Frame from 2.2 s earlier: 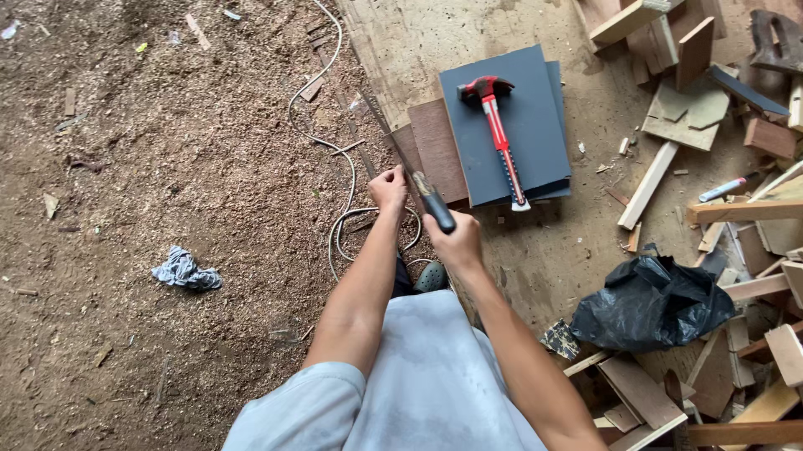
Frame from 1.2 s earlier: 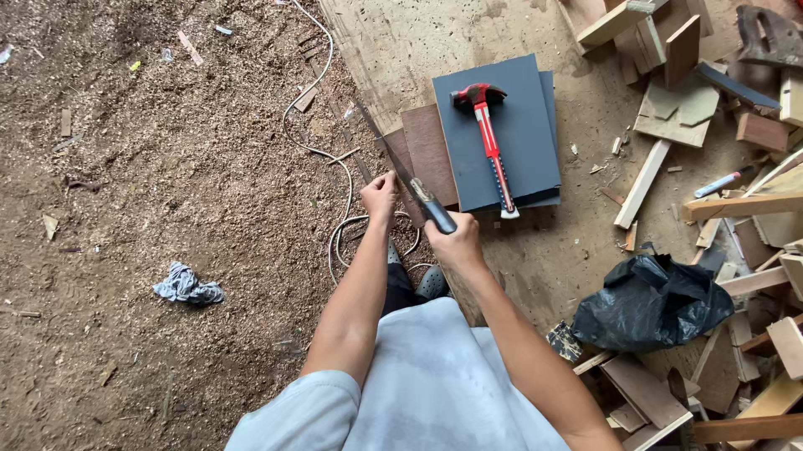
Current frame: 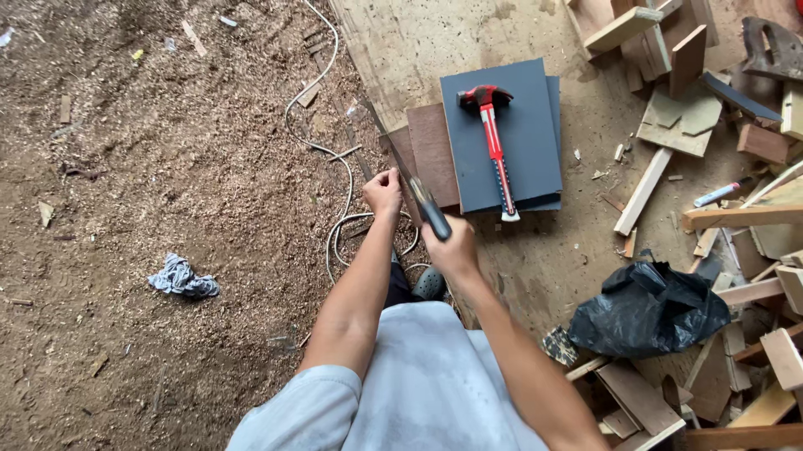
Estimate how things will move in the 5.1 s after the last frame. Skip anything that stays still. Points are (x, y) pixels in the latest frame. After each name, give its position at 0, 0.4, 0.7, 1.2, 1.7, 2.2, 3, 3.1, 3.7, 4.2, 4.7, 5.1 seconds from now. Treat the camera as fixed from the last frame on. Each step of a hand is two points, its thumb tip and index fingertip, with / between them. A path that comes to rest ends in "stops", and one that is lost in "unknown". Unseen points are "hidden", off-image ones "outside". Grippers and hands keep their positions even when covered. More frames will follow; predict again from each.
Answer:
hand saw with black handle: (412, 182) (442, 231) (401, 165) (445, 246) (417, 190) (433, 206) (454, 244) (440, 218) (456, 256) (405, 173) (405, 179) (408, 185)
right hand: (426, 226)/(430, 239) (471, 291)/(476, 303) (423, 206)/(429, 218) (471, 310)/(473, 316) (436, 240)/(443, 253) (452, 254)/(457, 274) (482, 306)/(489, 322) (463, 269)/(468, 287) (480, 315)/(482, 324) (426, 225)/(430, 237) (424, 230)/(431, 243) (426, 235)/(430, 245)

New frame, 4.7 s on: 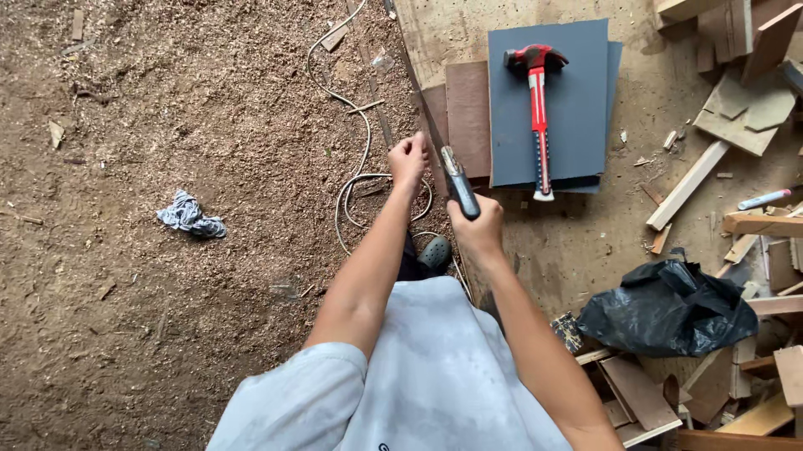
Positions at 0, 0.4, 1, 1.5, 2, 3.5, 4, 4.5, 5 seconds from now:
hand saw with black handle: (440, 143) (444, 150) (442, 126) (441, 132) (458, 165) (438, 139) (403, 95) (445, 150) (462, 163)
left hand: (420, 133)/(427, 142) (422, 126)/(423, 129) (425, 125)/(428, 131) (427, 133)/(427, 135) (425, 132)/(425, 133) (429, 140)/(430, 143) (433, 159)/(436, 161) (427, 130)/(428, 134) (426, 122)/(429, 127)
right hand: (453, 201)/(458, 216) (456, 207)/(458, 218) (456, 184)/(463, 203) (456, 192)/(463, 204) (476, 229)/(477, 244) (458, 193)/(461, 204) (427, 141)/(438, 152) (470, 220)/(476, 234) (480, 230)/(484, 242)

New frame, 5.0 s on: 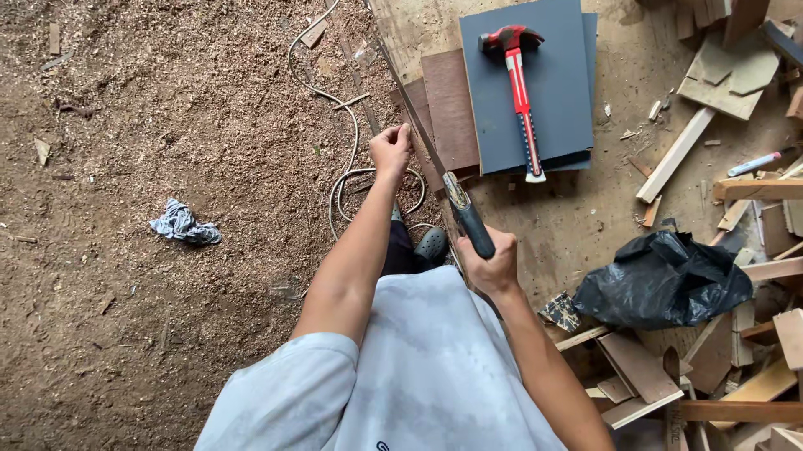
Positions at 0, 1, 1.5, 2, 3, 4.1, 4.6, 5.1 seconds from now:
hand saw with black handle: (442, 169) (449, 192) (432, 155) (430, 146) (424, 148) (431, 165) (447, 197) (451, 224)
left hand: (407, 124)/(411, 129) (406, 122)/(408, 125) (405, 123)/(406, 124) (406, 128)/(407, 131) (387, 121)/(399, 137) (387, 119)/(399, 145) stops
right hand: (464, 236)/(470, 248) (473, 263)/(481, 281) (452, 216)/(456, 227) (449, 202)/(454, 218) (439, 201)/(442, 216) (449, 215)/(455, 226) (465, 265)/(471, 272) (470, 292)/(477, 298)

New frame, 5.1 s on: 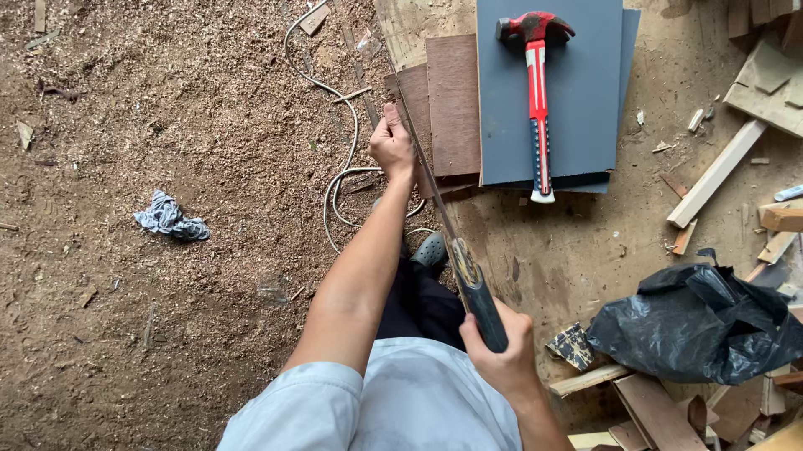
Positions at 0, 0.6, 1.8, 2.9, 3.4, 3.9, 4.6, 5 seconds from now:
hand saw with black handle: (450, 233) (452, 242) (449, 240) (451, 238) (448, 225) (443, 211) (454, 251) (439, 190)
left hand: (388, 108)/(402, 138) (387, 107)/(402, 137) (388, 110)/(401, 138) (392, 108)/(406, 120) (396, 107)/(411, 132) (395, 109)/(410, 134) (396, 110)/(409, 122) (395, 109)/(410, 128)
right hand: (468, 314)/(476, 323) (469, 319)/(474, 324) (465, 314)/(472, 320) (466, 319)/(473, 323) (465, 306)/(470, 313) (456, 293)/(463, 299) (466, 325)/(469, 329) (450, 270)/(459, 280)

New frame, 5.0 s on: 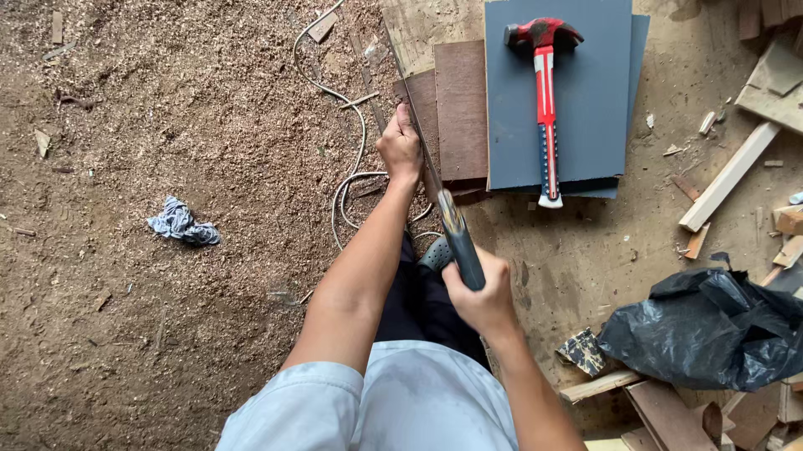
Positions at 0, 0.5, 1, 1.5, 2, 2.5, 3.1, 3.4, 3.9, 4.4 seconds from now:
hand saw with black handle: (439, 185) (426, 163) (441, 202) (459, 254) (459, 254) (456, 248) (455, 250) (437, 182) (449, 227) (471, 257)
right hand: (451, 265)/(460, 274) (445, 238)/(452, 248) (456, 278)/(464, 288) (470, 325)/(473, 331) (469, 340)/(473, 346) (466, 323)/(474, 335) (466, 326)/(473, 336) (450, 259)/(458, 268) (463, 298)/(470, 309) (484, 341)/(486, 340)

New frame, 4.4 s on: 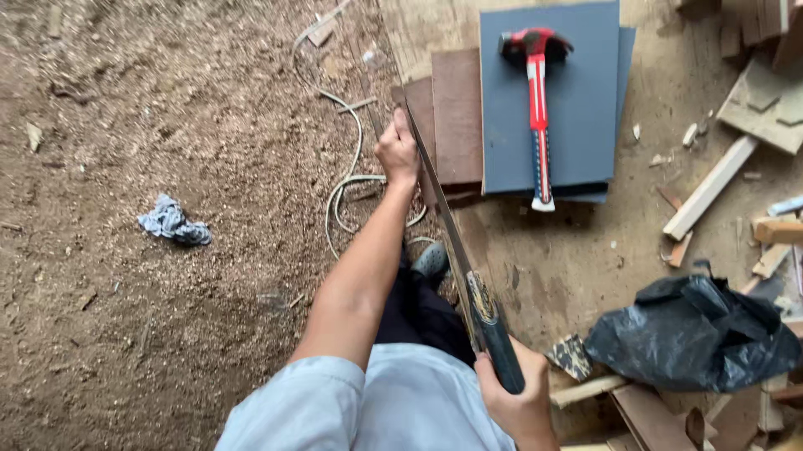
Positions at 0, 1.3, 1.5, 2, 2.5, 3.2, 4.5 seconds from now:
hand saw with black handle: (465, 263) (445, 209) (420, 154) (444, 216) (421, 170) (447, 226) (454, 231)
right hand: (478, 346)/(480, 344) (459, 274)/(469, 283) (427, 216)/(446, 203) (469, 289)/(474, 256) (443, 225)/(444, 188) (464, 300)/(466, 311) (470, 310)/(474, 333)

